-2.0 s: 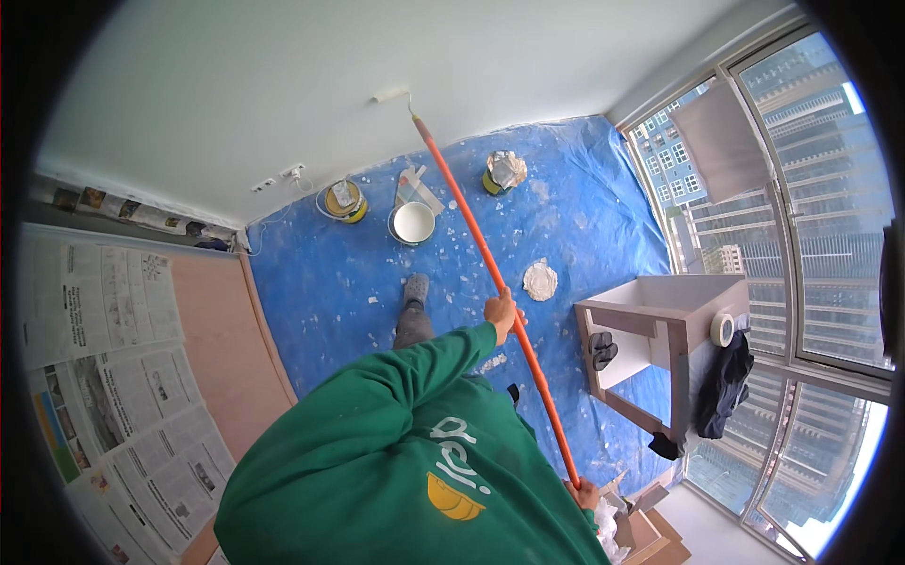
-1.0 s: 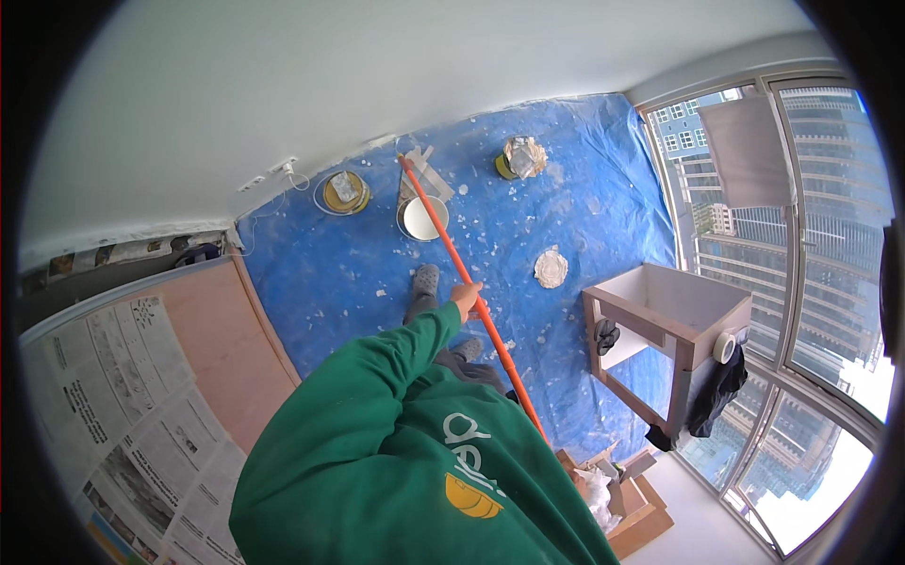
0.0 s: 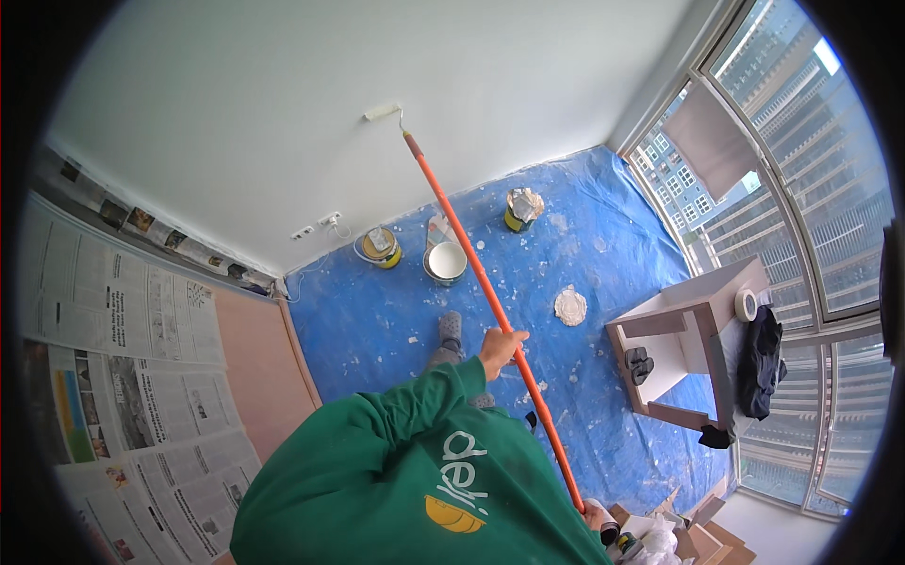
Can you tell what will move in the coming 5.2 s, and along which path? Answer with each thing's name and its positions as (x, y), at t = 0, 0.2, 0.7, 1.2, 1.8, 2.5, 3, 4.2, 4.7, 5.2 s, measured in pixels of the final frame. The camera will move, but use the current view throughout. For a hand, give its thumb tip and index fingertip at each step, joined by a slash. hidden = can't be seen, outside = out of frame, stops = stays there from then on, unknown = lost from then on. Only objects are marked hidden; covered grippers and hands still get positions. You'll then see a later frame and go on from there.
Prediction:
paint roller on orange extension pole: (492, 297) (492, 274) (489, 174) (496, 41) hidden outside (488, 153) (492, 291) (472, 278) (449, 287)
left hand: (526, 334)/(521, 340) (531, 330)/(525, 337) (530, 254)/(528, 264) (427, 324)/(422, 331) unknown
right hand: (573, 509)/(578, 510) (564, 503)/(569, 504) (550, 454)/(553, 460) (567, 372)/(564, 376) (586, 183)/(575, 229) (556, 355)/(553, 369) (562, 456)/(565, 453) (594, 501)/(601, 515) (563, 434)/(576, 456) (533, 443)/(548, 465)

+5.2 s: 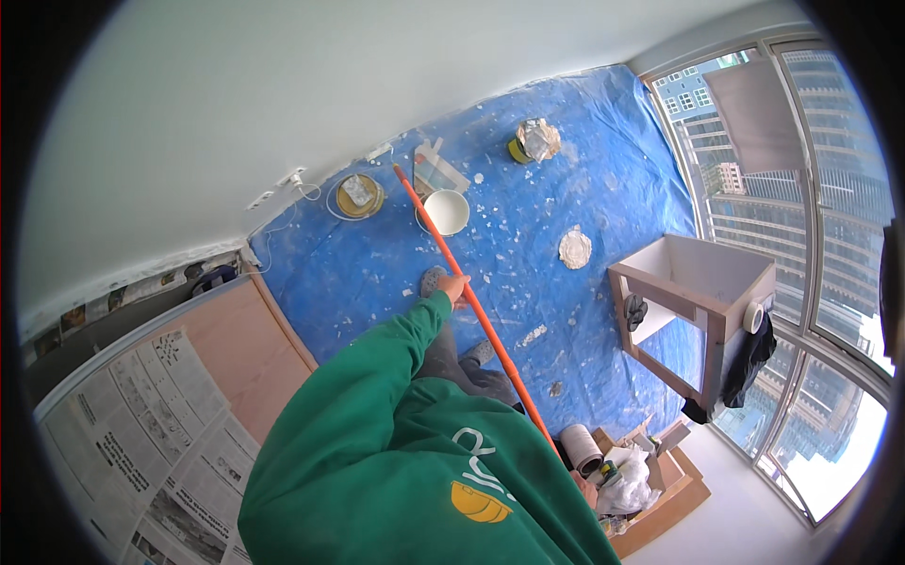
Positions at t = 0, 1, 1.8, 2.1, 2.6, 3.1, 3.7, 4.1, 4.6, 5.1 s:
paint roller on orange extension pole: (465, 287) (499, 348) (500, 288) (565, 325) (494, 269) (765, 520) hidden hidden (704, 543) (551, 332)
left hand: (470, 276)/(468, 284) (525, 375)/(516, 377) (548, 423)/(531, 413) (609, 466)/(583, 431) (552, 417)/(543, 402) outside/(718, 516) unknown
right hand: (561, 474)/(570, 485) (560, 491)/(566, 494) (536, 452)/(537, 443) (538, 448)/(539, 438) (535, 442)/(534, 433) (544, 444)/(541, 424) outside/(609, 525) outside/(614, 536) (561, 468)/(564, 460) (570, 477)/(573, 476)

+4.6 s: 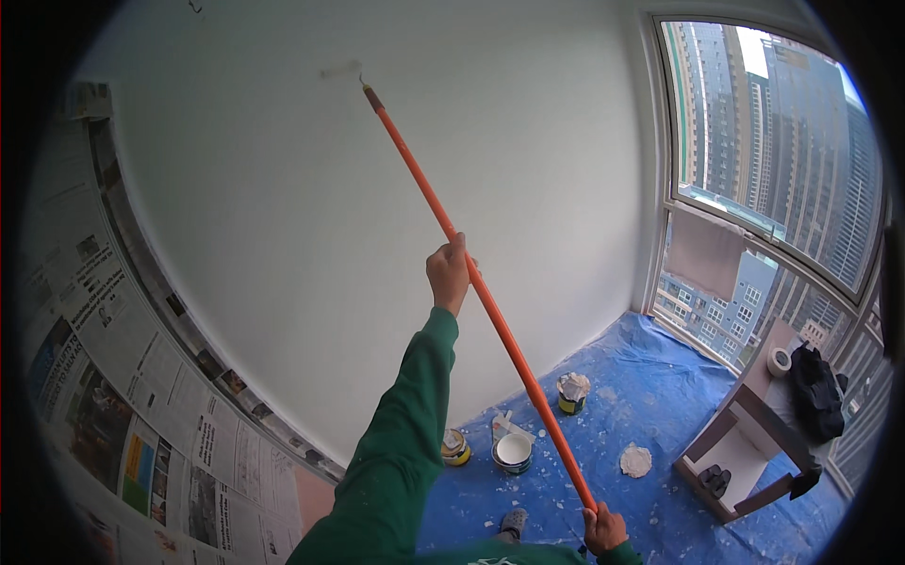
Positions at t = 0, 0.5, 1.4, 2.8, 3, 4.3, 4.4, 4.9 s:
paint roller on orange extension pole: (481, 288) (533, 400) (540, 464) (538, 451) (556, 456) (502, 282) (496, 278) (484, 177)
left hand: (461, 236)/(469, 256) (533, 396)/(540, 411) (542, 457)/(548, 472) (545, 442)/(541, 453) (563, 450)/(562, 458) (521, 292)/(520, 300) (513, 282)/(512, 290) (489, 174)/(496, 188)
right hand: (587, 512)/(594, 515) outside outside outside outside (610, 511)/(614, 512) (605, 504)/(609, 506) (563, 383)/(570, 399)

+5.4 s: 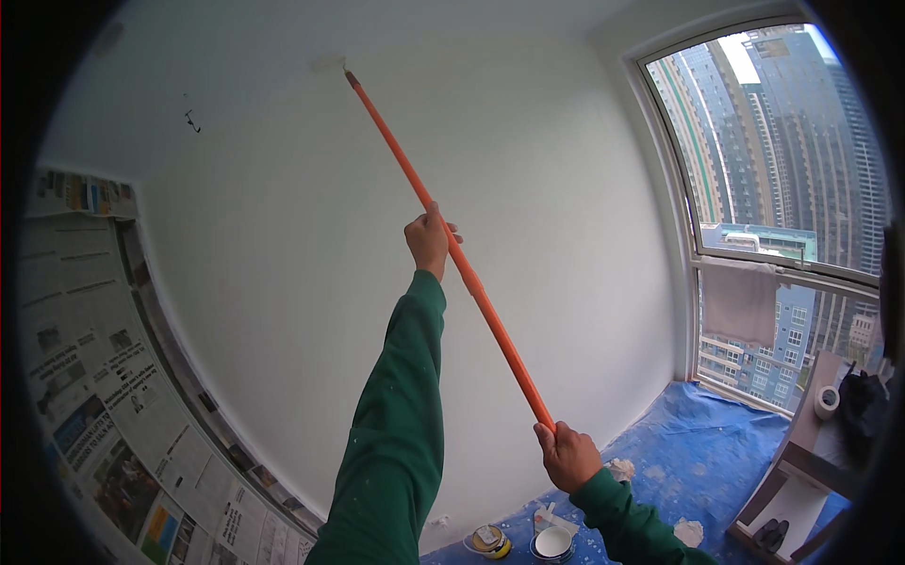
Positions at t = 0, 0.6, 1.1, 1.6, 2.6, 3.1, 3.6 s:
paint roller on orange extension pole: (451, 243) (558, 373) (615, 460) (627, 522) (684, 557) outside outside
left hand: (433, 205)/(449, 224) (524, 319)/(534, 333) (601, 441)/(611, 451) (615, 503)/(620, 512) (679, 549)/(678, 556) (680, 562)/outside outside
right hand: (542, 430)/(556, 445) (668, 562)/outside unknown

